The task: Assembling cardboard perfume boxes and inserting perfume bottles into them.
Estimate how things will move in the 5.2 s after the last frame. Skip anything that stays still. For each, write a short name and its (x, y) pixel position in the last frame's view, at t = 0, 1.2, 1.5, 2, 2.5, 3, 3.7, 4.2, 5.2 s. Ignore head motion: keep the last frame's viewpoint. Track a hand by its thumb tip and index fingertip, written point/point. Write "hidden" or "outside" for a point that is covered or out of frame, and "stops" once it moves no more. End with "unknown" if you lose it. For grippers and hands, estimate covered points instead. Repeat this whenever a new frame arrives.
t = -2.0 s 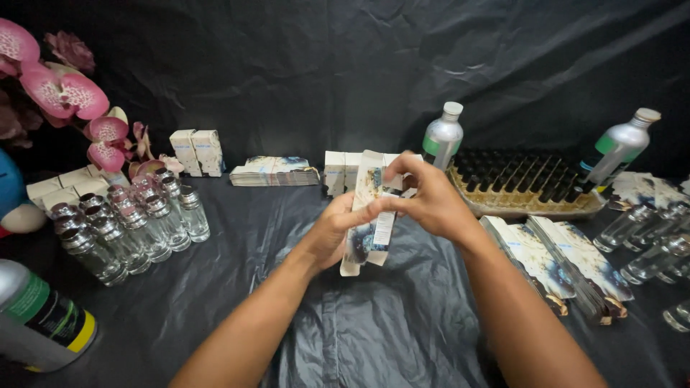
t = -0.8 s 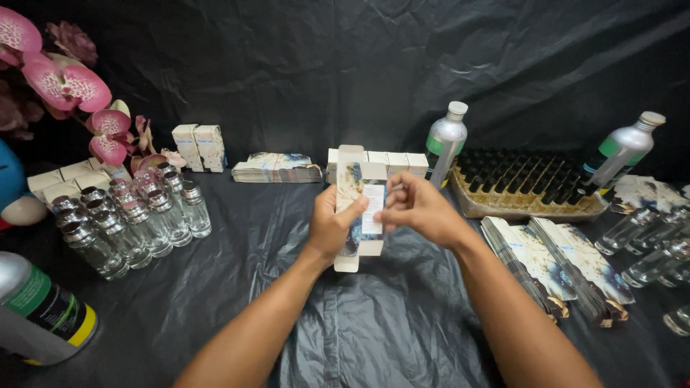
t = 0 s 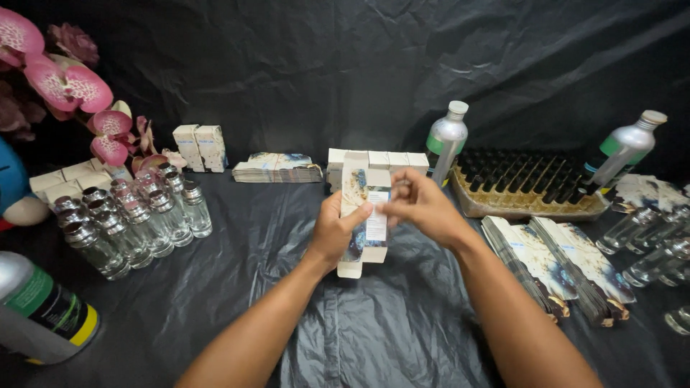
cream and blue cardboard perfume box: (363, 216) (364, 214) (390, 260) (386, 233) (355, 217) (363, 228) (357, 223) (362, 228) (370, 217)
left hand: (378, 201)/(373, 197) (379, 198)/(368, 199) (273, 168)/(337, 181) (387, 237)/(387, 218) (364, 200)/(356, 204) (373, 210)/(364, 214) (368, 205)/(359, 208) (374, 211)/(365, 213) (381, 215)/(371, 198)
right hand: (377, 211)/(384, 186) (377, 222)/(380, 193) (394, 239)/(385, 201) (410, 165)/(414, 164) (369, 228)/(372, 228) (379, 208)/(382, 212) (375, 219)/(377, 222) (381, 196)/(383, 204) (380, 209)/(380, 207)

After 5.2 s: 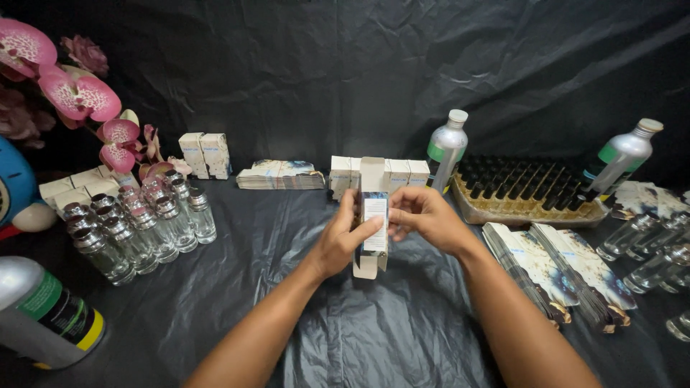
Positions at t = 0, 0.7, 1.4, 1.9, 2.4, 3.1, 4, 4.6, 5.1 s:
left hand: (384, 219)/(374, 202) (387, 232)/(374, 195) (386, 238)/(369, 194) (384, 234)/(365, 192) stops
right hand: (383, 213)/(383, 212) (384, 154)/(380, 172) (386, 179)/(382, 176) (380, 173)/(378, 172) (377, 175)/(374, 173) (373, 175)/(374, 175) (384, 177)/(377, 175) stops

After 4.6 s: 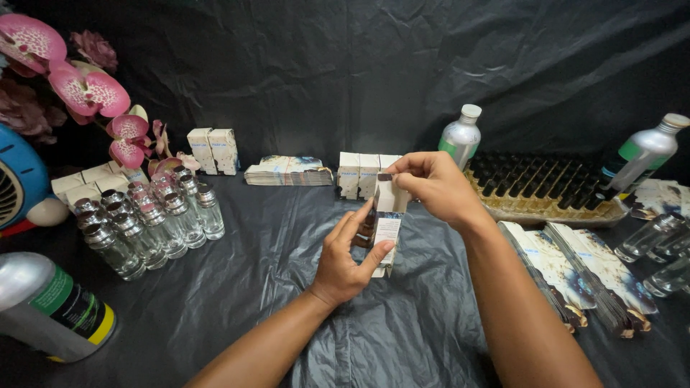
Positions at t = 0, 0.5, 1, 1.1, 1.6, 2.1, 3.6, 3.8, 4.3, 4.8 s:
cream and blue cardboard perfume box: (387, 226) (386, 226) (385, 224) (383, 224) (380, 230) (376, 236) (380, 219) (390, 215) (432, 225) (493, 233)
left hand: (390, 242)/(371, 198) (388, 242)/(368, 199) (387, 242)/(361, 193) (385, 242)/(358, 193) (385, 242)/(367, 192) (381, 238)/(372, 205) (372, 244)/(357, 201) (390, 248)/(379, 216) (435, 248)/(421, 222) (497, 252)/(483, 224)
right hand: (391, 180)/(384, 177) (388, 179)/(381, 176) (383, 169)/(381, 177) (388, 160)/(384, 172) (378, 202)/(372, 186) (378, 183)/(373, 184) (387, 220)/(384, 163) (383, 224)/(382, 158) (437, 213)/(438, 172) (578, 201)/(574, 192)

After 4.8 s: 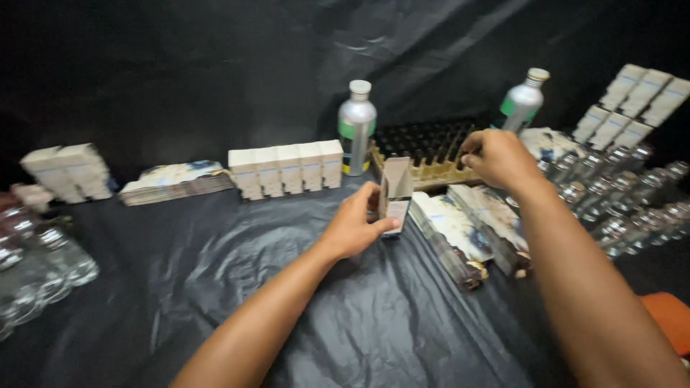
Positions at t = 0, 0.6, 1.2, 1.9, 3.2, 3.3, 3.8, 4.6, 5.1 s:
cream and blue cardboard perfume box: (395, 205) (403, 205) (331, 208) (280, 231) (275, 231) (274, 232) stops
small perfume bottle with black cap: hidden (461, 169) (359, 143) (268, 215) hidden hidden hidden hidden hidden
left hand: (400, 223)/(386, 198) (406, 222)/(398, 196) (336, 226)/(321, 202) (287, 246)/(273, 217) (279, 245)/(265, 206) (281, 245)/(271, 207) (281, 245)/(280, 211) stops
right hand: (465, 160)/(462, 152) (464, 167)/(463, 157) (374, 123)/(370, 110) (266, 213)/(268, 208) (274, 213)/(284, 188) (277, 214)/(282, 188) (261, 174)/(260, 184) (276, 193)/(264, 182) (270, 191)/(265, 187)

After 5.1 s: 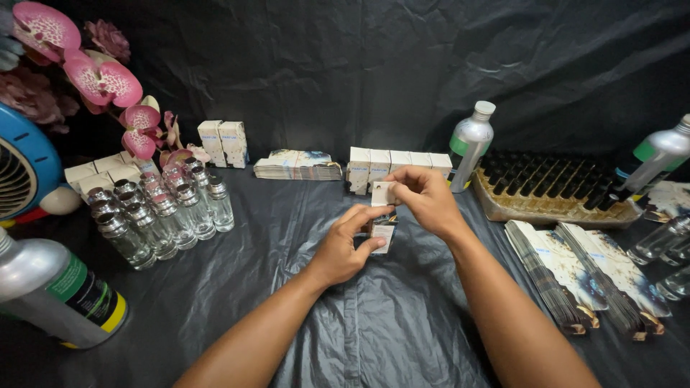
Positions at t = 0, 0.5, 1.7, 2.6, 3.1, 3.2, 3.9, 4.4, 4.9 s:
left hand: (386, 240)/(392, 210) (385, 238)/(391, 208) (385, 238)/(392, 210) (386, 240)/(391, 210) (386, 240)/(391, 210) (386, 239)/(391, 211) (383, 239)/(387, 212) (384, 240)/(370, 211) (381, 236)/(367, 209)
right hand: (386, 187)/(381, 183) (386, 187)/(381, 181) (384, 186)/(381, 182) (375, 186)/(378, 183) (378, 187)/(378, 183) (376, 187)/(379, 182) (383, 204)/(379, 194) (381, 220)/(384, 212) (382, 230)/(380, 217)

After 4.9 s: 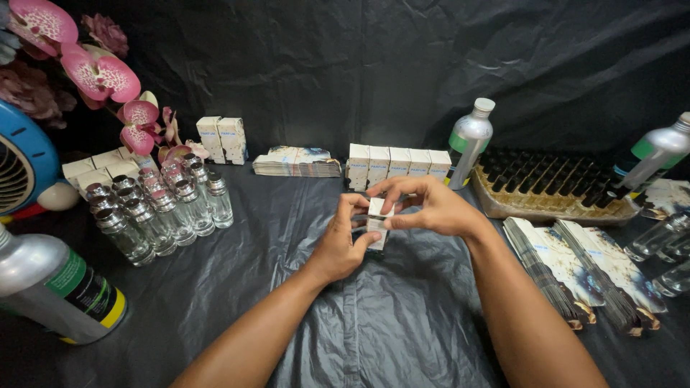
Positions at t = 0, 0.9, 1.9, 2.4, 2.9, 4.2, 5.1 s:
cream and blue cardboard perfume box: (378, 224) (369, 219) (336, 166) (338, 169) stops
left hand: (381, 234)/(368, 206) (378, 230)/(366, 192) (341, 169)/(336, 140) (343, 172)/(339, 143) (341, 176)/(342, 147) (451, 191)/(450, 189) (531, 264)/(527, 264)
right hand: (382, 227)/(381, 215) (384, 219)/(377, 203) (367, 177)/(350, 142) (365, 179)/(350, 150) (366, 182)/(350, 149) (463, 197)/(461, 192) (543, 265)/(561, 251)

